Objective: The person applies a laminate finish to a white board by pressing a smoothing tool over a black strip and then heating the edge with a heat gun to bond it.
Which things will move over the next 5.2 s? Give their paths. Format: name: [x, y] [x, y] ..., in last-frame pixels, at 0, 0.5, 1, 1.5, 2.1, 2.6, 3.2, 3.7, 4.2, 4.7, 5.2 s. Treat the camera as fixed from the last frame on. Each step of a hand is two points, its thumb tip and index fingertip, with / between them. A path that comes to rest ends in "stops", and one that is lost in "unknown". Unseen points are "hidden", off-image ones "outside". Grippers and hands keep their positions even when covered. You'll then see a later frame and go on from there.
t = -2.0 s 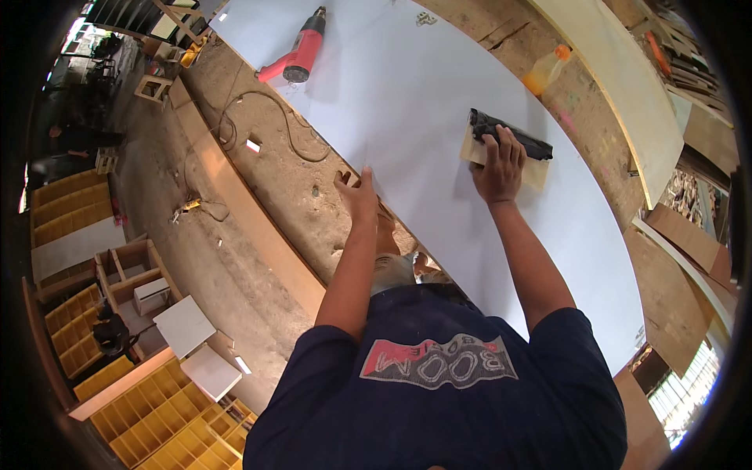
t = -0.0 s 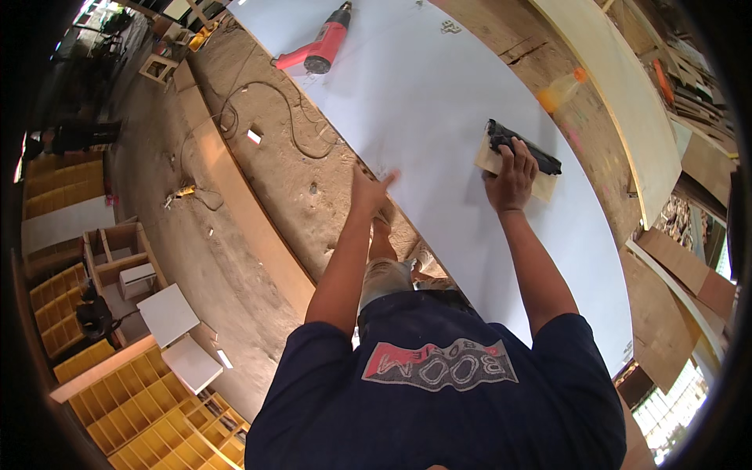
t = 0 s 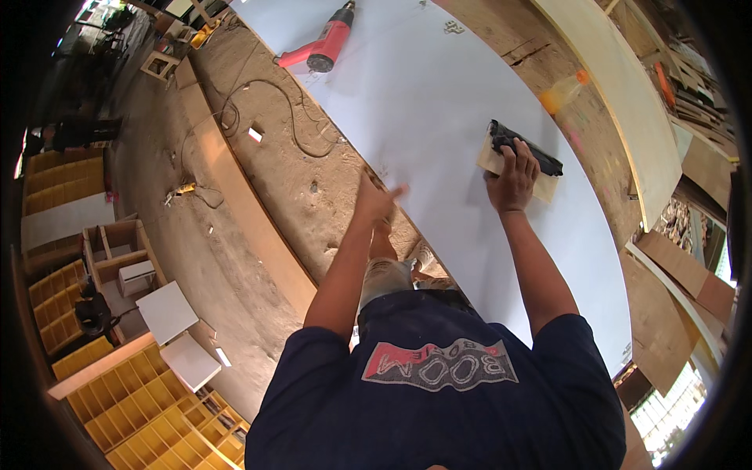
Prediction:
wooden smoothing block with black cloth edge: [519, 159] [520, 158] [521, 157] [522, 158] [520, 157] [520, 157] [522, 159] [530, 162] [529, 165] [504, 106] [432, 79]
left hand: [402, 179]/[366, 168] [393, 182]/[356, 158] [402, 185]/[371, 161] [412, 215]/[383, 180] [410, 223]/[388, 193] [395, 218]/[391, 219] [281, 208]/[330, 182] [186, 197]/[233, 137] [175, 141]/[222, 105] [246, 61]/[255, 57] [277, 44]/[287, 32]
right hand: [494, 167]/[504, 146] [498, 165]/[507, 145] [499, 164]/[507, 145] [500, 164]/[507, 145] [499, 164]/[507, 144] [499, 164]/[507, 144] [503, 166]/[510, 146] [512, 170]/[521, 147] [514, 165]/[526, 146] [497, 96]/[503, 87] [379, 76]/[407, 58]

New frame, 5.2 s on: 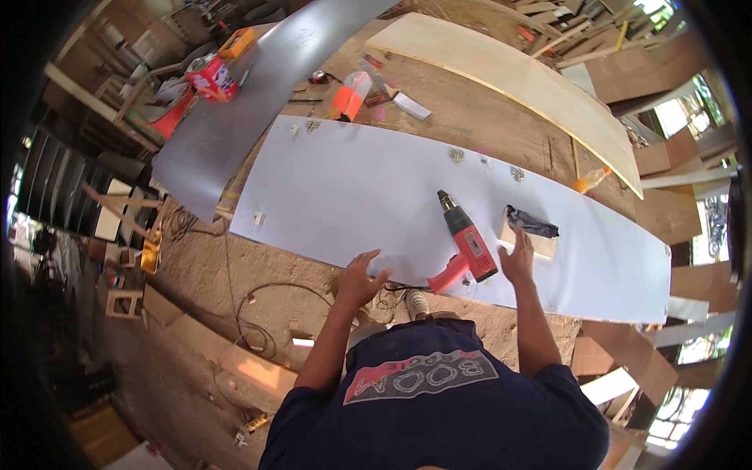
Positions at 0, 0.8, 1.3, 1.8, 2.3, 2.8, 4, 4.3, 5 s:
wooden smoothing block with black cloth edge: [530, 233] [530, 233] [520, 222] [541, 205] [434, 264] [401, 214] [390, 222] [388, 186] [373, 218]
left hand: [391, 272]/[379, 251] [355, 267]/[349, 251] [397, 262]/[394, 246] [385, 273]/[379, 258] [367, 260]/[357, 242] [392, 226]/[389, 191] [378, 233]/[382, 208] [378, 196]/[381, 177] [363, 228]/[367, 202]
right hand: [499, 249]/[513, 224] [514, 263]/[529, 229] [526, 245]/[531, 213] [555, 228]/[553, 214] [447, 266]/[436, 249] [404, 218]/[399, 202] [400, 237]/[404, 211] [400, 197]/[405, 183] [382, 231]/[389, 209]

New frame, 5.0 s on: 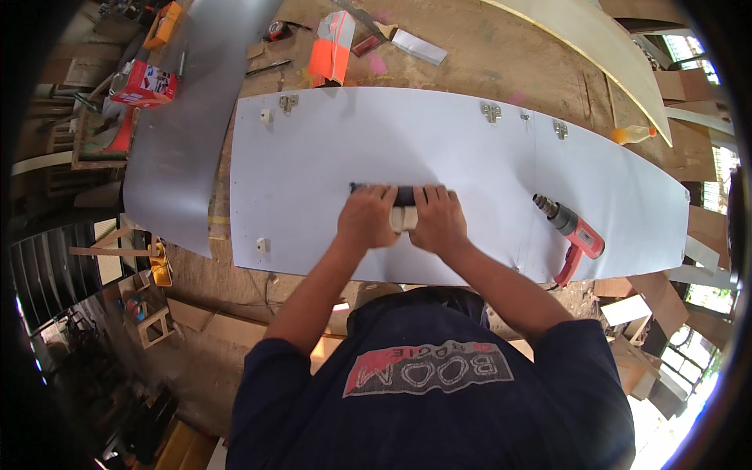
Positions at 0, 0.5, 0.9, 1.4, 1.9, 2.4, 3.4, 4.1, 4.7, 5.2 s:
wooden smoothing block with black cloth edge: [403, 208] [387, 118] [423, 248] [422, 163] [423, 161] [437, 193] [451, 225] [454, 132] [414, 200] [391, 113]
left hand: [395, 225]/[391, 191] [376, 133]/[376, 109] [410, 260]/[410, 228] [411, 177]/[413, 143] [414, 177]/[407, 160] [424, 208]/[432, 170] [439, 237]/[445, 201] [447, 144]/[443, 129] [408, 218]/[402, 178] [381, 130]/[376, 115]
right hand: [417, 223]/[421, 193] [404, 129]/[408, 112] [432, 259]/[436, 225] [435, 183]/[437, 148] [437, 179]/[441, 159] [449, 209]/[454, 174] [459, 241]/[468, 205] [467, 147]/[472, 131] [429, 209]/[427, 177] [405, 125]/[405, 102]

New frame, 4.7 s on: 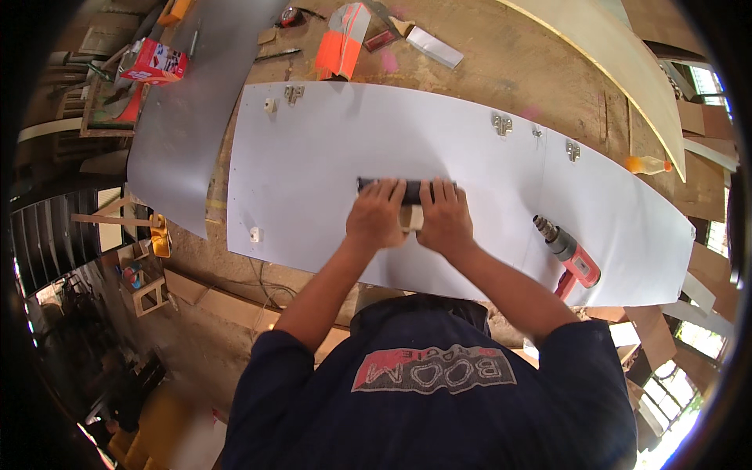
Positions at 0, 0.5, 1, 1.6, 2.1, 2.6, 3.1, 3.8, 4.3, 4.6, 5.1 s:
wooden smoothing block with black cloth edge: [411, 206] [397, 114] [367, 223] [335, 152] [310, 194] [274, 143] [264, 180] [285, 217] [267, 256] [312, 282] [368, 278]
red heat gun: [572, 256] [572, 256] [572, 256] [572, 256] [572, 256] [572, 256] [572, 256] [572, 256] [572, 256] [573, 242] [568, 233]
left hand: [403, 223]/[401, 183] [385, 131]/[382, 114] [360, 236]/[352, 206] [330, 169]/[320, 154] [306, 206]/[295, 180] [271, 154]/[263, 137] [267, 195]/[257, 171] [281, 229]/[275, 215] [248, 272]/[266, 247] [291, 299]/[326, 274] [365, 287]/[363, 277]
right hand: [425, 217]/[427, 184] [411, 128]/[414, 103] [384, 235]/[378, 199] [349, 163]/[348, 137] [325, 200]/[319, 174] [289, 143]/[287, 126] [279, 183]/[277, 170] [298, 225]/[282, 203] [520, 254]/[536, 236] [580, 269]/[592, 265] [578, 260]/[584, 266]

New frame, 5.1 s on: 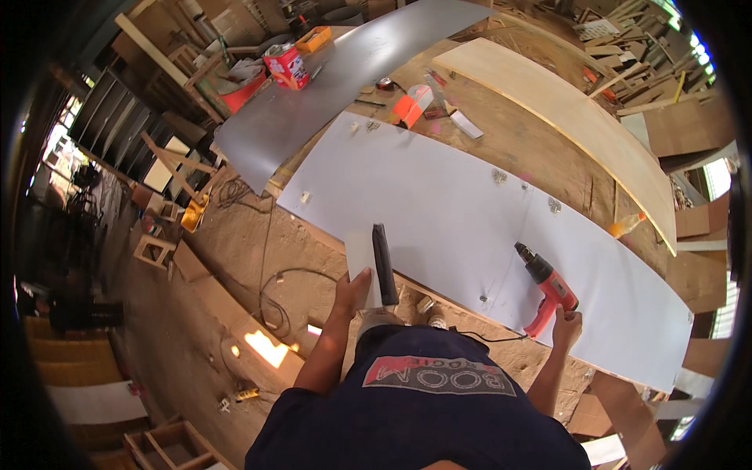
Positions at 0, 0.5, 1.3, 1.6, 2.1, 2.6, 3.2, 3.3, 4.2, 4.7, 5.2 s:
wooden smoothing block with black cloth edge: [371, 266] [363, 286] [352, 380] [346, 362] [343, 353] [347, 301] [365, 268] [361, 265] [350, 233] stops
red heat gun: [551, 283] [553, 277] [520, 222] [501, 230] [480, 235] [481, 228] [477, 224] [470, 218] [435, 217] [414, 206] [434, 226]
left hand: [367, 268]/[367, 268] [361, 289]/[361, 290] [353, 377]/[340, 383] [349, 361]/[332, 365] [347, 351]/[330, 354] [345, 305]/[335, 305] [361, 269]/[356, 270] [359, 265]/[356, 266] [346, 234]/[339, 244] [345, 235]/[336, 247] [353, 228]/[332, 203]
right hand: [559, 305]/[565, 316] [542, 298]/[553, 309] [518, 243]/[514, 241] [494, 250]/[491, 249] [473, 253]/[472, 256] [472, 244]/[473, 248] [466, 240]/[468, 240] [462, 237]/[464, 237] [410, 231]/[418, 234] [392, 220]/[399, 229] [409, 240]/[416, 248]

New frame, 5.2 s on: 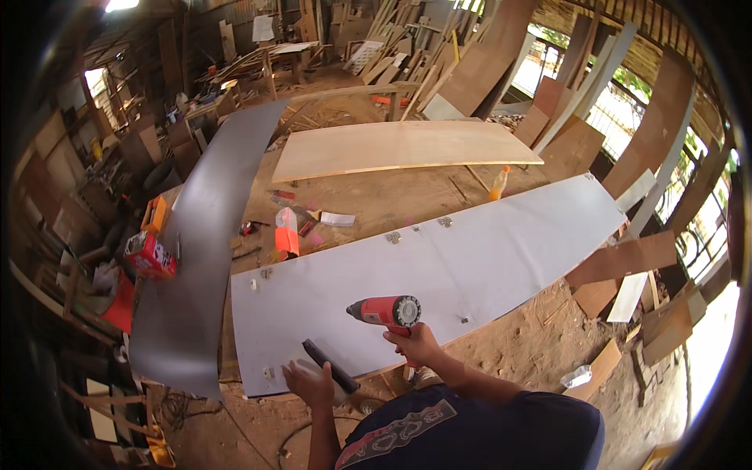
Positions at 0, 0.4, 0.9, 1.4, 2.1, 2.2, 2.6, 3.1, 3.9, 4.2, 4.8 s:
wooden smoothing block with black cloth edge: [324, 369] [318, 370] [309, 374] [312, 372] [311, 369] [311, 369] [312, 368] [308, 370] [306, 372] [307, 372] [314, 370]
red heat gun: [387, 313] [403, 304] [407, 304] [443, 298] [451, 304] [452, 305] [445, 306] [432, 314] [431, 306] [430, 307] [428, 299]
right hand: [385, 336]/[392, 337] [400, 327]/[404, 328] [412, 326]/[412, 325] [446, 317]/[445, 317] [453, 325]/[452, 324] [454, 326]/[452, 324] [447, 327]/[446, 325] [438, 337]/[437, 334] [436, 328]/[435, 327] [436, 328]/[435, 328] [433, 321]/[431, 320]

